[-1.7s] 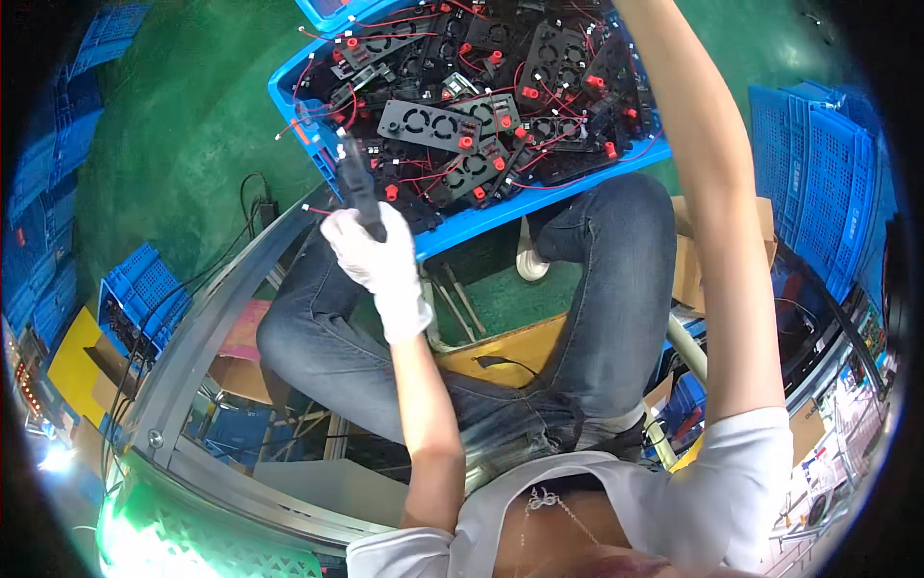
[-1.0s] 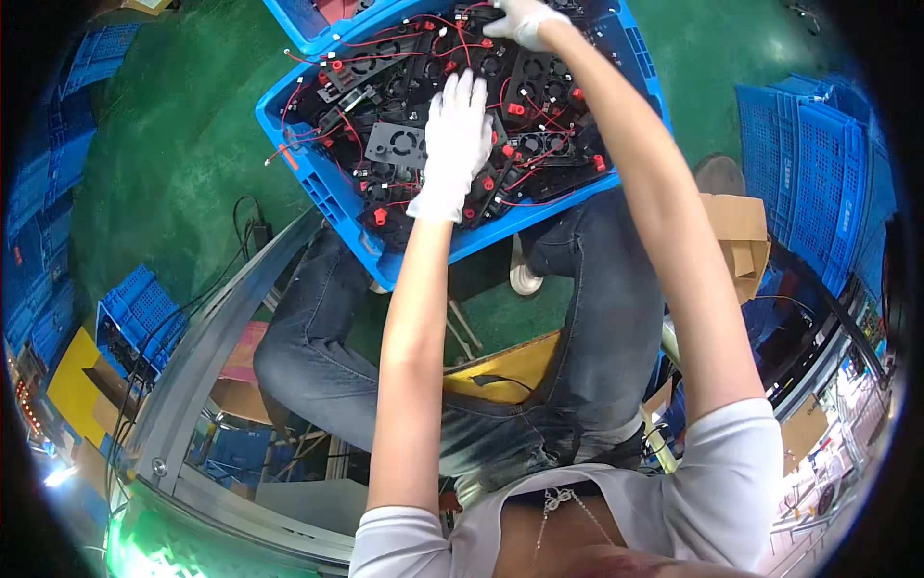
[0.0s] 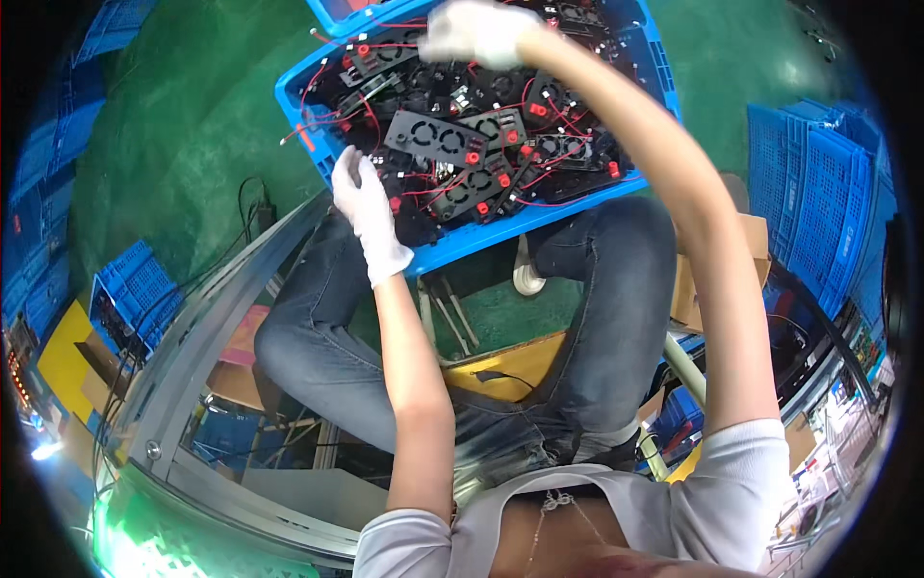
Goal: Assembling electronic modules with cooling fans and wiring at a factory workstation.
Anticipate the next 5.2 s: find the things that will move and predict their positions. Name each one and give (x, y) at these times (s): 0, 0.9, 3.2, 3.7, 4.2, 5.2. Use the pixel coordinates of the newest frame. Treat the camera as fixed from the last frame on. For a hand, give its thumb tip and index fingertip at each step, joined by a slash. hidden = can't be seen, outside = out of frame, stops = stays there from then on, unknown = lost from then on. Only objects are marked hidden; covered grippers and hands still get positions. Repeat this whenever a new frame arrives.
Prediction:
left hand: (365, 159)/(351, 149) (317, 189)/(313, 177) (358, 158)/(342, 171) (345, 167)/(330, 181) (344, 167)/(329, 182) (354, 167)/(340, 181)
right hand: (437, 51)/(441, 42) outside (639, 116)/(621, 113) outside (614, 65)/(629, 68) (367, 66)/(370, 47)

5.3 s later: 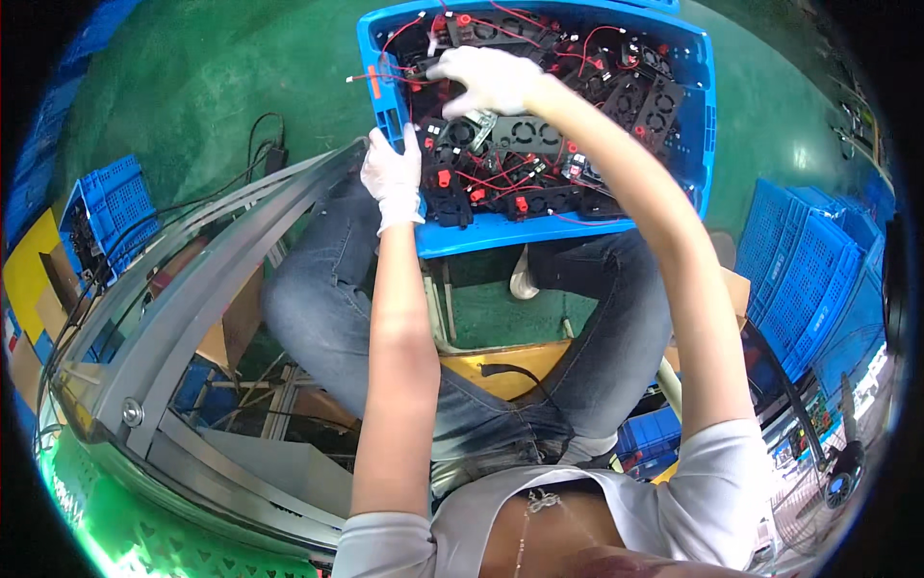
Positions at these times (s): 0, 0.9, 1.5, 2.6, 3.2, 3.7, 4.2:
blue crate with pink liner: (642, 4) (642, 4) (642, 4) (642, 4) outside outside outside
left hand: (407, 125)/(384, 137) (384, 130)/(383, 140) (391, 96)/(333, 94) (486, 90)/(476, 65) outside outside outside
right hand: (444, 112)/(436, 75) outside (427, 95)/(430, 60) outside (528, 10)/outside outside outside

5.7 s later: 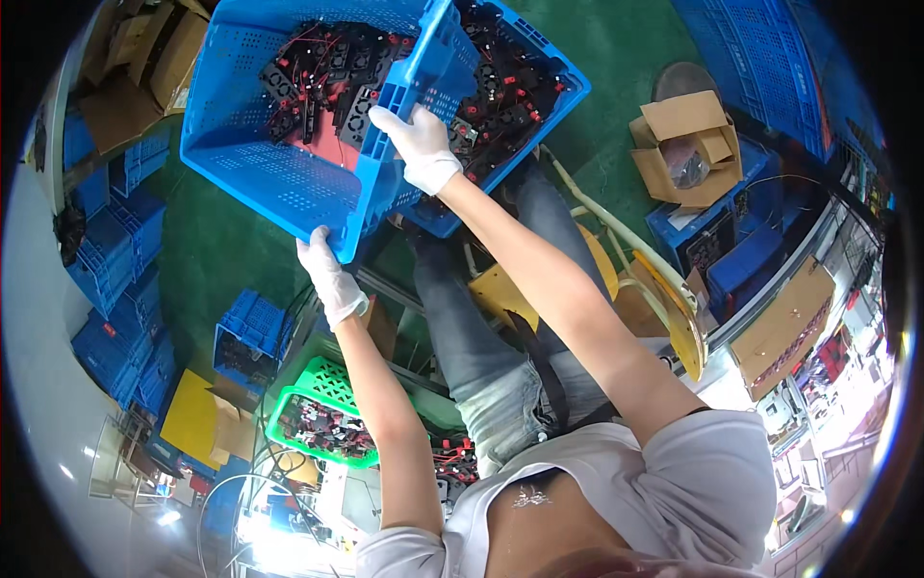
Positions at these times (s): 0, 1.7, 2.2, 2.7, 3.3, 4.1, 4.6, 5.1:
blue crate with pink liner: (329, 116) (356, 124) (377, 152) (357, 166) (368, 151) (438, 117) (422, 113) (409, 117)
left hand: (321, 226)/(316, 219) (439, 227)/(419, 218) (311, 240)/(306, 239) (288, 239)/(283, 242) (265, 198)/(263, 201) (295, 91)/(278, 105) (285, 104)/(260, 121) (265, 116)/(258, 110)
right hand: (375, 111)/(382, 124) (469, 123)/(488, 95) (460, 241)/(479, 216) (425, 207)/(431, 176) (441, 70)/(453, 78) (522, 187)/(525, 208) (493, 211)/(498, 235) (469, 215)/(476, 233)

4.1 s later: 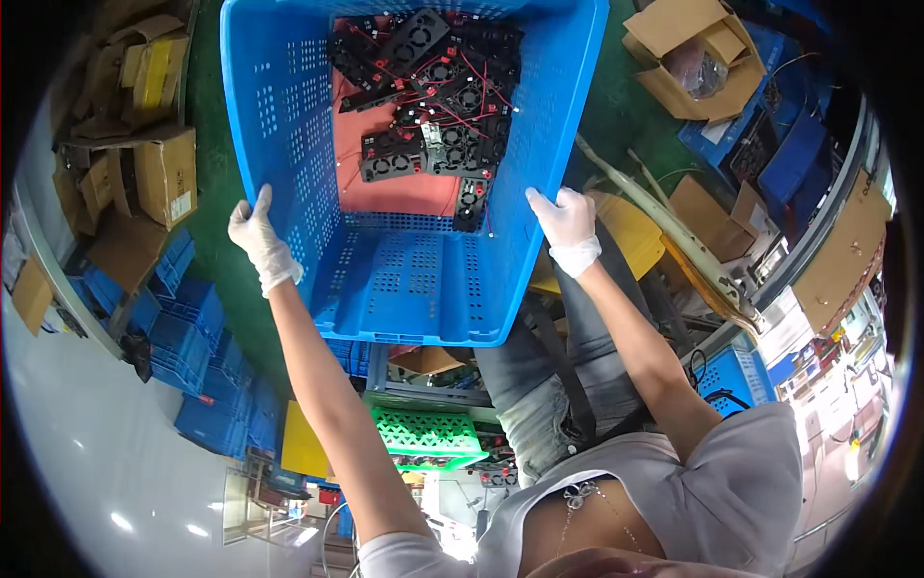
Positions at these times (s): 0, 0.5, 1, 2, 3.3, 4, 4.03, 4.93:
blue crate with pink liner: (411, 159) (394, 156) (384, 159) (404, 138) (399, 129) (401, 135) (404, 135) (415, 97)
left hand: (265, 187)/(256, 209) (264, 199)/(250, 230) (253, 214)/(244, 210) (259, 185)/(246, 205) (257, 188)/(245, 218) (259, 185)/(250, 213) (260, 184)/(251, 213) outside
right hand: (530, 191)/(541, 208) (509, 224)/(522, 242) (486, 237)/(500, 247) (523, 183)/(540, 193) (526, 194)/(534, 196) (525, 194)/(533, 196) (525, 195)/(533, 197) outside/(578, 16)

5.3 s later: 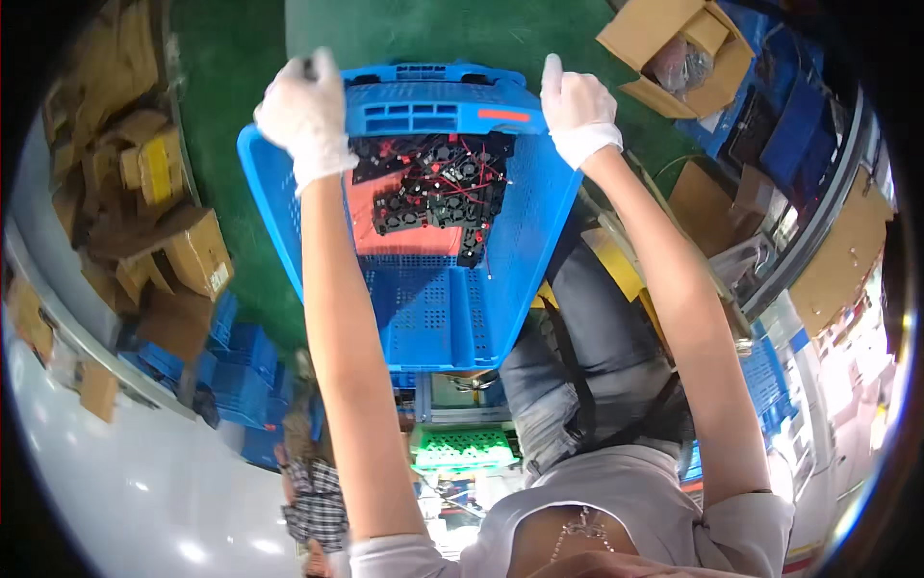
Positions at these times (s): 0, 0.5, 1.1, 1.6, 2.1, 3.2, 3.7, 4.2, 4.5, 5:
blue crate with pink liner: (419, 224) (425, 235) (408, 297) (408, 232) (383, 196) (400, 290) (387, 339) (408, 345) (451, 329) (496, 333)
left hand: (319, 52)/(313, 72) (382, 328)/(356, 347) (427, 332)/(423, 331) (425, 326)/(418, 332) (419, 329)/(411, 334) (401, 326)/(394, 334) (397, 330)/(396, 336) (400, 343)/(390, 343) (428, 338)/(408, 351) (449, 338)/(433, 341)
right hand: (549, 66)/(557, 98) (575, 27)/(589, 47) (495, 28)/outside outside outside (443, 26)/outside (423, 64)/(452, 15) (409, 63)/(429, 19) (392, 71)/(387, 22) (468, 243)/(479, 213)

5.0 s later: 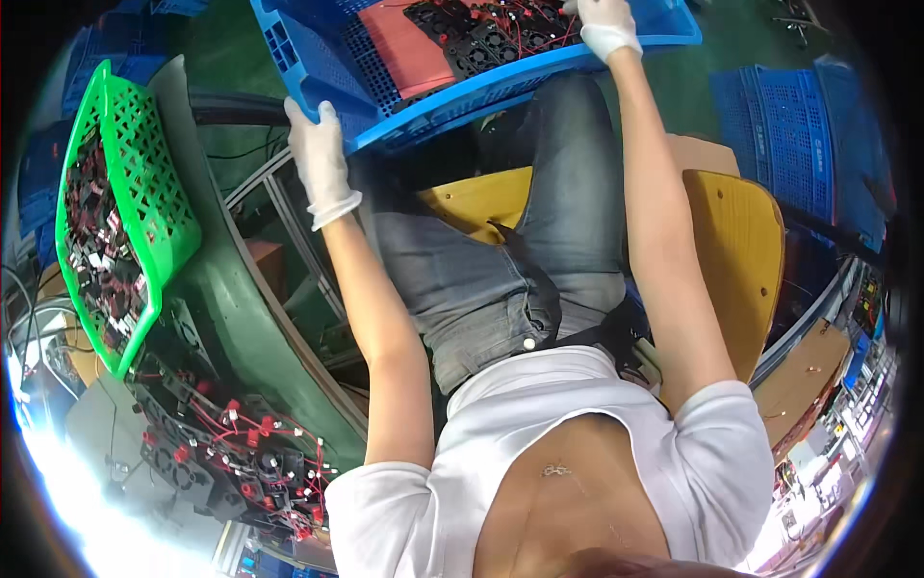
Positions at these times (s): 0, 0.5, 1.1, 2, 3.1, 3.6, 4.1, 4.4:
blue crate with pink liner: (462, 51) (462, 53) (448, 31) outside outside stops
yellow wooden chair: (488, 202) (488, 202) (488, 202) (488, 202) (502, 307) (474, 295) hidden hidden
left hand: (322, 100)/(295, 99) (322, 95)/(298, 101) (313, 54)/(303, 61) (305, 41)/(290, 46) (491, 327)/(487, 322) (476, 324)/(473, 315) (474, 314)/(458, 311) (463, 313)/(450, 314)
right hand: outside/(578, 2) outside/(575, 24) outside outside (484, 140)/(487, 145) (433, 150)/(426, 149) (433, 132)/(425, 139) (419, 118)/(411, 125)

